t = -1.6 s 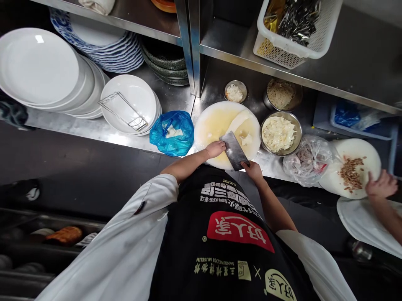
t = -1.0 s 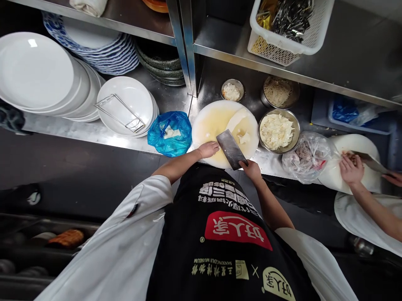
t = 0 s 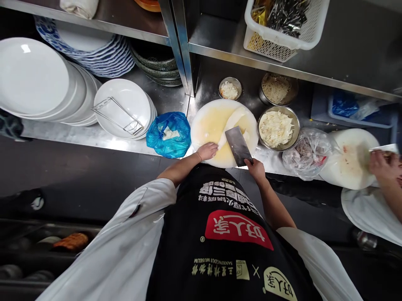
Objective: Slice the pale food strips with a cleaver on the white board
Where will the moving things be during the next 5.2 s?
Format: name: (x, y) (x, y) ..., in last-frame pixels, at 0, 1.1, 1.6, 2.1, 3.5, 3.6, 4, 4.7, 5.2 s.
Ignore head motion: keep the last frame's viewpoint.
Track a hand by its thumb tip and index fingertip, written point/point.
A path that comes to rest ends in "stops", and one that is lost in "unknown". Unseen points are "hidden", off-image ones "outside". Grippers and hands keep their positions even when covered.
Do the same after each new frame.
steel cleaver: (239, 147) (238, 151) (242, 150) (231, 145) (228, 142) (236, 136) (242, 128) (237, 136) (229, 143)
long pale food strip: (230, 125) (230, 124) (231, 123) (229, 126) (214, 142) (216, 139) (218, 137) (214, 140) (212, 145)
left hand: (215, 152)/(217, 151) (214, 151)/(217, 151) (219, 146)/(221, 147) (209, 157)/(209, 158) (196, 159)/(199, 162) (195, 159)/(198, 162) (194, 159)/(197, 161) (196, 159)/(197, 161) (190, 149)/(190, 149)
right hand: (245, 160)/(247, 164) (246, 162)/(249, 166) (248, 163)/(249, 168) (240, 154)/(244, 157) (239, 151)/(241, 153) (244, 146)/(247, 149) (249, 139)/(251, 142) (247, 148)/(249, 152) (240, 151)/(242, 153)

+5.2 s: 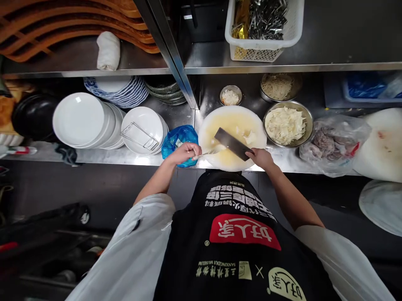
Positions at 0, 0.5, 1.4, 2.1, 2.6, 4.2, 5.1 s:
steel cleaver: (234, 145) (238, 138) (238, 143) (272, 164) (266, 157) (264, 144) (266, 150)
long pale food strip: (215, 150) (183, 124) (213, 135) (215, 131) stops
short pale food piece: (251, 138) (251, 138) (251, 138) (252, 128) (248, 136) (243, 141) (248, 147)
left hand: (195, 155)/(195, 156) (181, 105)/(183, 100) (214, 157)/(218, 157) (250, 136)/(249, 127) (249, 139)/(249, 137) (235, 147)/(237, 147) (242, 146)/(240, 151)
right hand: (246, 152)/(249, 154) (248, 146)/(251, 148) (249, 152)/(251, 155) (273, 179)/(273, 186) (274, 173)/(273, 177) (275, 160)/(271, 162) (274, 163)/(271, 163)

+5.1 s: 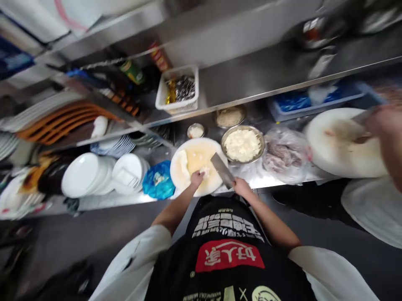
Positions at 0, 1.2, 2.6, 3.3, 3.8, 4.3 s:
steel cleaver: (224, 171) (215, 169) (224, 168) (215, 174) stops
left hand: (204, 172)/(203, 176) (204, 181)/(207, 180) (207, 172)/(206, 170) (204, 178)/(206, 178) stops
right hand: (232, 182)/(233, 183) (227, 176)/(232, 178) (233, 180)/(234, 182) (225, 182)/(228, 184) (227, 179)/(231, 181) (225, 178)/(228, 180)

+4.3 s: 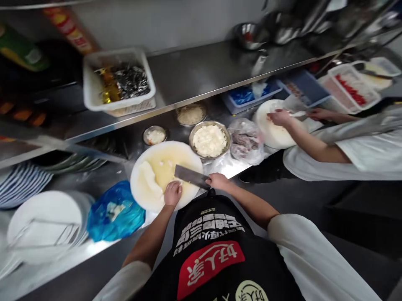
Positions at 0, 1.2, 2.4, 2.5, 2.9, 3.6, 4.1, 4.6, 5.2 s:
steel cleaver: (193, 177) hidden (196, 187) (199, 187) (199, 182) (196, 176) (198, 175) (203, 187) (201, 193)
left hand: (180, 186)/(182, 183) (181, 185)/(181, 181) (179, 188)/(182, 184) (178, 188)/(181, 184) (180, 192)/(184, 189) (178, 193)/(183, 190) (181, 184)/(185, 181) (183, 191)/(186, 187) (179, 190)/(183, 192)

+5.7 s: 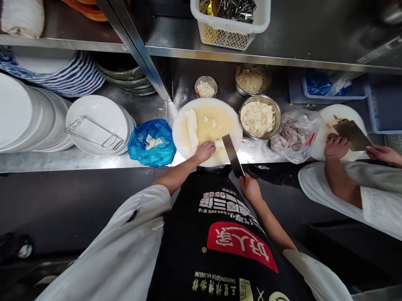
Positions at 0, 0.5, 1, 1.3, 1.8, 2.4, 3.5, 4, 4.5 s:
steel cleaver: (234, 156) (228, 161) (229, 158) (224, 154) (233, 152) (234, 163) (235, 139) (220, 148) (212, 109)
short pale food piece: (218, 144) (216, 143) (215, 146) (215, 146) (217, 148) (232, 140) hidden hidden hidden
left hand: (212, 149)/(215, 152) (212, 150)/(215, 151) (209, 162)/(211, 162) (210, 160)/(212, 159) (217, 152)/(217, 146) (233, 144)/(232, 137) (196, 153)/(199, 148) (189, 150)/(193, 145) (190, 147)/(192, 143)
right hand: (240, 177)/(241, 179) (239, 180)/(239, 182) (238, 177)/(238, 178) (234, 172)/(234, 173) (240, 171)/(240, 174) (238, 172)/(241, 177) (244, 158)/(238, 149) (219, 172)/(218, 161) (210, 122)/(209, 119)

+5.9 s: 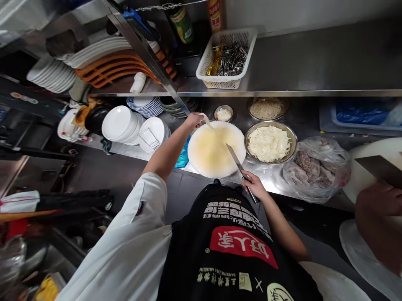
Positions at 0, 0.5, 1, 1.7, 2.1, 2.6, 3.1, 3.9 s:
steel cleaver: (236, 160) (240, 165) (236, 162) (229, 158) (231, 155) (225, 149) (223, 148) (218, 151)
long pale food strip: (208, 123) (219, 137) (218, 121) (213, 137) (212, 145) (211, 147) (210, 148) (208, 150)
left hand: (205, 118)/(204, 119) (215, 146)/(214, 145) (215, 116)/(213, 117) (207, 141)/(208, 140) (207, 163)/(208, 160) (200, 168)/(202, 166) (198, 170)/(201, 170) (196, 170)/(200, 171)
right hand: (242, 181)/(241, 171) (248, 185)/(246, 175) (241, 184)/(241, 175) (229, 177)/(234, 168) (231, 177)/(236, 168) (228, 166)/(230, 162) (226, 163)/(227, 163) (223, 170)/(224, 169)

